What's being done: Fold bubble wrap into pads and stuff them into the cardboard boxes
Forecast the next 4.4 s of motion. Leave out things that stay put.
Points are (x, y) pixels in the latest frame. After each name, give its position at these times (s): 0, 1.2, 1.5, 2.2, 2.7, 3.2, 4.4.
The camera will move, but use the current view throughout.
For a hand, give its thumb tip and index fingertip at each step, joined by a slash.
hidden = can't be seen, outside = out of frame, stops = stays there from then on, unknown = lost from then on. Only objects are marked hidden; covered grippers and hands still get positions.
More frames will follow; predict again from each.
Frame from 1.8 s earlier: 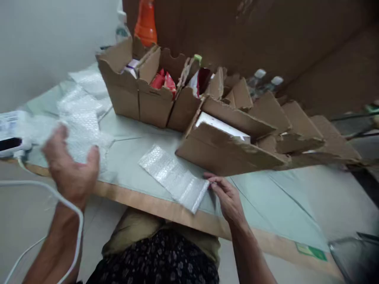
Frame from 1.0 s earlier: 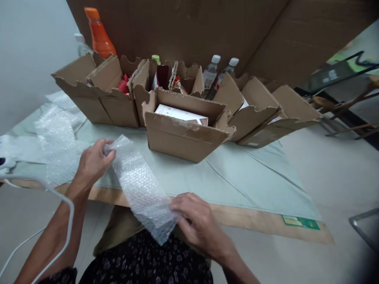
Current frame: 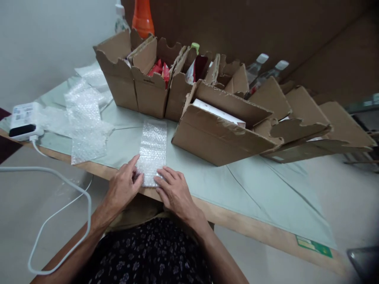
bubble wrap strip: (152, 154) (151, 161) (151, 166) (165, 198) (373, 130) (321, 104) (268, 130)
left hand: (141, 173)/(139, 155) (141, 179)/(144, 165) (140, 170)/(142, 159) (165, 192)/(166, 178) (176, 179)/(177, 170) (176, 181)/(179, 178) (176, 164)/(173, 152)
right hand: (159, 188)/(152, 181) (157, 182)/(151, 173) (156, 179)/(153, 168) (171, 194)/(179, 163) (377, 135)/outside (328, 101)/(341, 98) (325, 132)/(306, 135)

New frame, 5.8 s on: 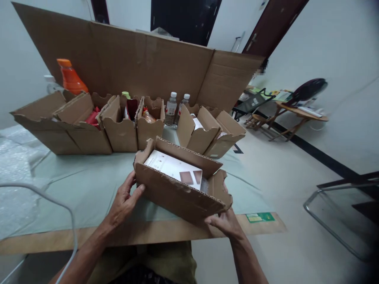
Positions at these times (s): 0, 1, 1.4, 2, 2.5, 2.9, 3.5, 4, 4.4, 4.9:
cardboard box with white carton: (179, 183) (180, 140) (179, 134) (175, 123) (175, 123) (175, 123) (175, 123) (175, 121) (176, 120) (175, 117)
cardboard box with cracker packet: (150, 121) (150, 121) (150, 121) (150, 121) (150, 128) (177, 187) (173, 160) (166, 164) stops
left hand: (143, 182)/(142, 167) (143, 191)/(145, 181) (144, 192)/(147, 182) (143, 190)/(146, 182) (133, 183)/(133, 174) (132, 190)/(122, 172) (147, 184)/(137, 168) (144, 183)/(137, 172) unknown
right hand: (202, 217)/(216, 177) (169, 155)/(200, 148) (168, 163)/(175, 150) (165, 144)/(166, 131) (157, 141)/(155, 139) (230, 218)/(223, 196) (197, 184)/(194, 168) (191, 132)/(184, 124) (184, 129)/(182, 130) (193, 185)/(192, 172)

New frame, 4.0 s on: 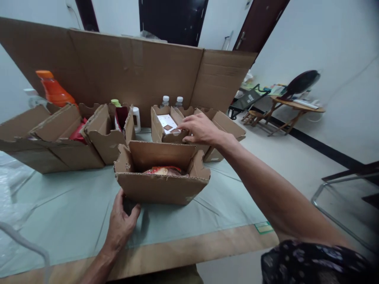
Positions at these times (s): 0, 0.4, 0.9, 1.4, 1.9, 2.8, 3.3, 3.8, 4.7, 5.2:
bubble wrap strip: outside outside outside outside outside outside outside (95, 220) (104, 215) (107, 212)
cardboard box with cracker packet: (161, 175) (161, 174) (161, 173) (167, 169) (184, 158) stops
right hand: (185, 138)/(177, 130) (177, 135)/(176, 136) (192, 198)/(189, 182) (196, 196)/(196, 184) (207, 184)/(208, 174) outside/(1, 256) (34, 215)/(19, 225) (118, 242)/(110, 247) (120, 231)/(113, 230) (120, 228)/(114, 223)

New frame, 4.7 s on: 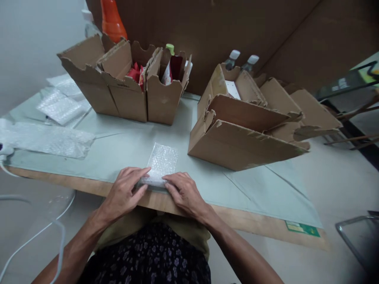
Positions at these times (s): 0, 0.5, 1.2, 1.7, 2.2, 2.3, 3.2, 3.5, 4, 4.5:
bubble wrap strip: (160, 166) (161, 164) (164, 171) (224, 190) (318, 100) (261, 107) (225, 122) (195, 140) (176, 148) (164, 147)
cardboard box with cracker packet: (243, 136) (243, 136) (243, 136) (243, 136) (239, 141) (237, 142) (228, 141) (205, 153) (203, 162) (182, 142)
left hand: (145, 182)/(152, 169) (149, 178)/(152, 164) (155, 175)/(151, 164) (191, 192)/(197, 161) (212, 147)/(221, 145) (209, 150)/(218, 147) unknown
right hand: (165, 182)/(160, 180) (165, 180)/(160, 175) (169, 173)/(165, 166) (206, 190)/(203, 187) (310, 112)/(307, 101) (261, 115)/(249, 110) (262, 163)/(266, 153) (240, 181)/(242, 169) (228, 193)/(237, 175) (213, 144)/(223, 124)

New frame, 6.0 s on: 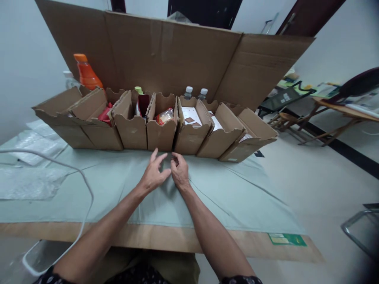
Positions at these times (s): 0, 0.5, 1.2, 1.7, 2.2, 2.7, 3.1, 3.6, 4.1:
bubble wrap strip: (31, 183) (31, 183) (31, 183) (31, 183) (31, 183) (17, 180) (78, 182) (122, 199) (123, 190)
cardboard box with cracker packet: (162, 124) (163, 113) stops
cardboard box with maroon and white pouch: (133, 121) (131, 120) (142, 186) (163, 166) (171, 147) stops
left hand: (167, 170)/(167, 156) (119, 189)/(122, 182) (109, 193)/(98, 177) (137, 183)/(131, 167) (107, 194)/(111, 181) (95, 207)/(100, 199) (85, 216)/(90, 207) (115, 234)/(121, 217) (113, 211)/(113, 198)
right hand: (172, 161)/(170, 154) (136, 130)/(133, 114) (197, 204)/(194, 197) (186, 193)/(186, 176) (171, 196)/(170, 195) (66, 173)/(56, 176) (116, 178)/(113, 180) (137, 232)/(135, 233) (142, 207)/(140, 192)

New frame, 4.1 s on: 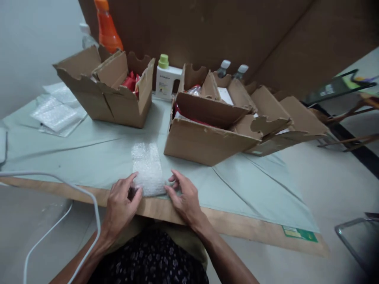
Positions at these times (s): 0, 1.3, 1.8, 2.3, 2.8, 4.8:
bubble wrap strip: (148, 170) (143, 168) (149, 167) (151, 181) (297, 115) (138, 124)
cardboard box with maroon and white pouch: (207, 132) (207, 132) (207, 132) (207, 132) (207, 132) (134, 139)
left hand: (139, 188)/(138, 175) (137, 174)/(138, 162) (135, 181)/(129, 169) (148, 178)/(145, 172) (185, 138)/(184, 112) (118, 165)/(110, 153)
right hand: (167, 188)/(166, 174) (154, 184)/(145, 175) (157, 167)/(150, 165) (159, 189)/(161, 164) (277, 146)/(287, 136) (177, 170)/(185, 144)

